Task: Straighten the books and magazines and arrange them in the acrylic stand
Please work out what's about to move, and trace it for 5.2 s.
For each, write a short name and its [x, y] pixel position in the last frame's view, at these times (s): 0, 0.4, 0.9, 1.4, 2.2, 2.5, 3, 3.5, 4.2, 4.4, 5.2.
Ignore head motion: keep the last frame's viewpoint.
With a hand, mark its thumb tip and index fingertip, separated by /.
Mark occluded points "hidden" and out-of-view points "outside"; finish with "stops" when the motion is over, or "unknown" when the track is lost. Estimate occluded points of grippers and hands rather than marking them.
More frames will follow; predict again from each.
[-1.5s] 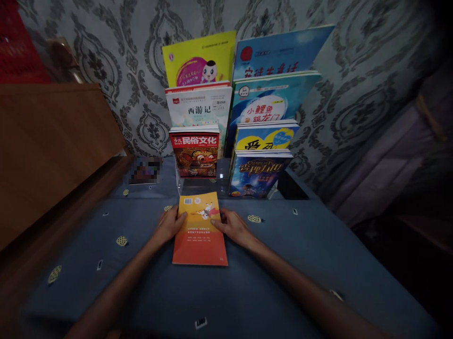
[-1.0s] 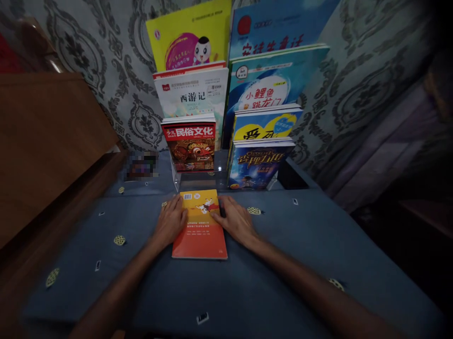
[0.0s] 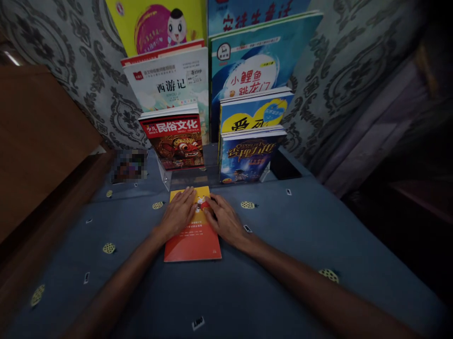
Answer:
left hand: [196, 204]/[197, 192] [202, 202]/[210, 191] [203, 200]/[211, 191] [203, 200]/[212, 192] [205, 201]/[211, 191] [207, 205]/[211, 194] [209, 252]/[220, 236] [208, 283]/[219, 259] [168, 290]/[172, 263] [167, 290]/[172, 262] [162, 288]/[173, 259]
right hand: [206, 209]/[200, 198] [207, 210]/[201, 197] [208, 210]/[202, 199] [211, 216]/[201, 206] [223, 274]/[206, 257] [224, 275]/[206, 261] [227, 275]/[210, 261] [225, 276]/[208, 252] [212, 278]/[194, 261] [175, 290]/[161, 261] [179, 206]/[171, 197]

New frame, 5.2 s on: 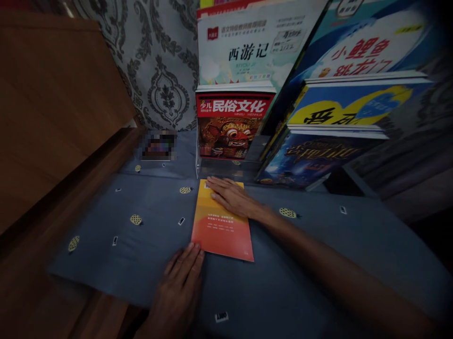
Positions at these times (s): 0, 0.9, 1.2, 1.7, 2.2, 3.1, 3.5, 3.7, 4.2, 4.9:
orange and yellow paperback book: [222, 217] [233, 232] [233, 233] [235, 234] [239, 232] [228, 220] [231, 216] [230, 217] [234, 221] [227, 225]
left hand: [189, 274]/[206, 250] [204, 230]/[204, 218] [232, 217]/[232, 204] [271, 234]/[268, 213] [264, 274]/[282, 254] [236, 267]/[235, 240] [249, 264]/[238, 233] [249, 265]/[237, 233] [247, 257]/[237, 231] [240, 194]/[221, 186]
right hand: [210, 195]/[201, 184] [268, 225]/[253, 211] [276, 219]/[260, 206] [287, 211]/[268, 201] [289, 214]/[264, 210] [273, 217]/[254, 207] [266, 230]/[246, 219] [266, 246]/[246, 234] [273, 287]/[249, 268] [272, 292]/[253, 278]

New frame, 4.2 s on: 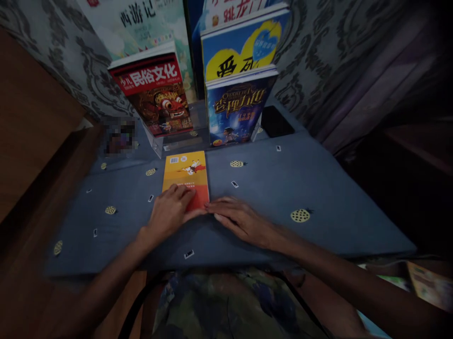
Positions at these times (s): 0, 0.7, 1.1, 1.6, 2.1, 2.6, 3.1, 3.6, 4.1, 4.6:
orange and yellow paperback book: [185, 181] [184, 187] [177, 206] [171, 206] [174, 176] [184, 196] stops
left hand: [202, 206]/[195, 190] [193, 160]/[181, 159] [184, 166]/[170, 171] [174, 174]/[169, 174] [170, 199]/[173, 202] [188, 219]/[184, 208] [179, 176]/[182, 166] [201, 174]/[208, 163] [203, 191]/[212, 179] [209, 241]/[219, 223]
right hand: [214, 217]/[199, 211] [216, 221]/[204, 217] [218, 226]/[206, 223] [216, 225]/[205, 222] [202, 162]/[194, 157] [209, 173]/[197, 173] [212, 174]/[197, 171] [215, 170]/[204, 158] [215, 171]/[204, 158] [214, 172]/[201, 164]

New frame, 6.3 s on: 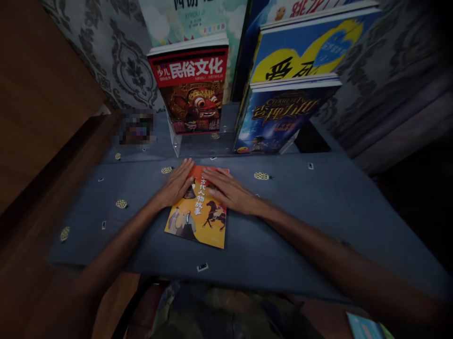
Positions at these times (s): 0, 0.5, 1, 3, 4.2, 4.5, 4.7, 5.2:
orange and yellow paperback book: [200, 202] [199, 203] [200, 205] [208, 175] [194, 129] [191, 182] [185, 137] [193, 99]
left hand: [193, 179]/[195, 162] [188, 178]/[188, 165] [179, 181]/[176, 174] [165, 155]/[193, 157] [153, 103]/[178, 123] [164, 173]/[174, 178] [154, 127]/[168, 133] [161, 92]/[170, 85]
right hand: [208, 191]/[198, 174] [207, 245]/[194, 220] [213, 240]/[213, 202] [239, 171]/[232, 166] [233, 130]/[231, 141] [225, 180]/[221, 186] [224, 135]/[218, 142] [227, 106]/[219, 105]

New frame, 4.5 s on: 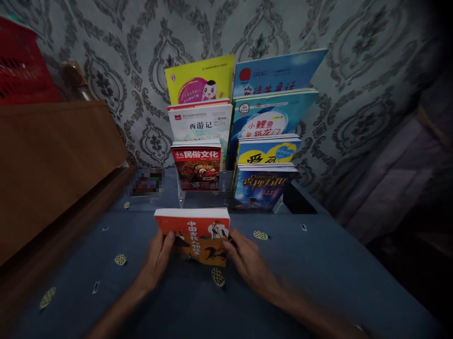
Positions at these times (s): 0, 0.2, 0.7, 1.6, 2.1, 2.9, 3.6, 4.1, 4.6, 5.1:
orange and yellow paperback book: [195, 239] [193, 203] [200, 176] [199, 187] stops
black glossy book with colorful pictures: [147, 182] [147, 182] [147, 182] [147, 182] [147, 182] [147, 182] [149, 183] [151, 204] [155, 241] [176, 256]
left hand: [172, 229]/[179, 233] [173, 195]/[180, 195] [180, 171]/[184, 163] [180, 179]/[179, 181] [180, 180]/[181, 183] [179, 184]/[177, 178] [153, 194]/[152, 188] unknown
right hand: [224, 240]/[221, 245] [221, 202]/[217, 206] [223, 180]/[217, 178] [219, 194]/[216, 181] [221, 195]/[216, 182] [217, 200]/[217, 183] [214, 241]/[205, 227] [213, 241]/[204, 232] [213, 240]/[204, 233] [211, 245]/[203, 236]

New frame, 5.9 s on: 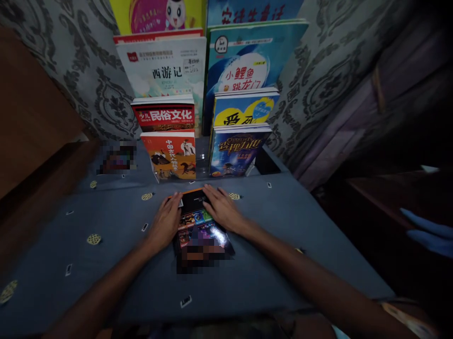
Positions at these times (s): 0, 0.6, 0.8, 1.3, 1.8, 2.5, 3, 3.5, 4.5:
black glossy book with colorful pictures: [200, 227] [199, 224] [199, 225] [200, 227] [188, 219] [189, 218] [177, 224] [172, 221] [171, 219]
left hand: [178, 210]/[184, 194] [178, 207]/[187, 195] [187, 203]/[196, 192] [206, 205]/[211, 193] [193, 197]/[198, 187] [215, 258]/[221, 237] [197, 267]/[193, 271] [177, 213]/[177, 200] [159, 223]/[153, 210]
right hand: [202, 203]/[198, 191] [207, 203]/[201, 193] [209, 202]/[203, 189] [214, 197]/[205, 185] [213, 200]/[204, 189] [211, 203]/[202, 193] [207, 206]/[199, 200] [195, 209]/[186, 206] [185, 200]/[178, 191]

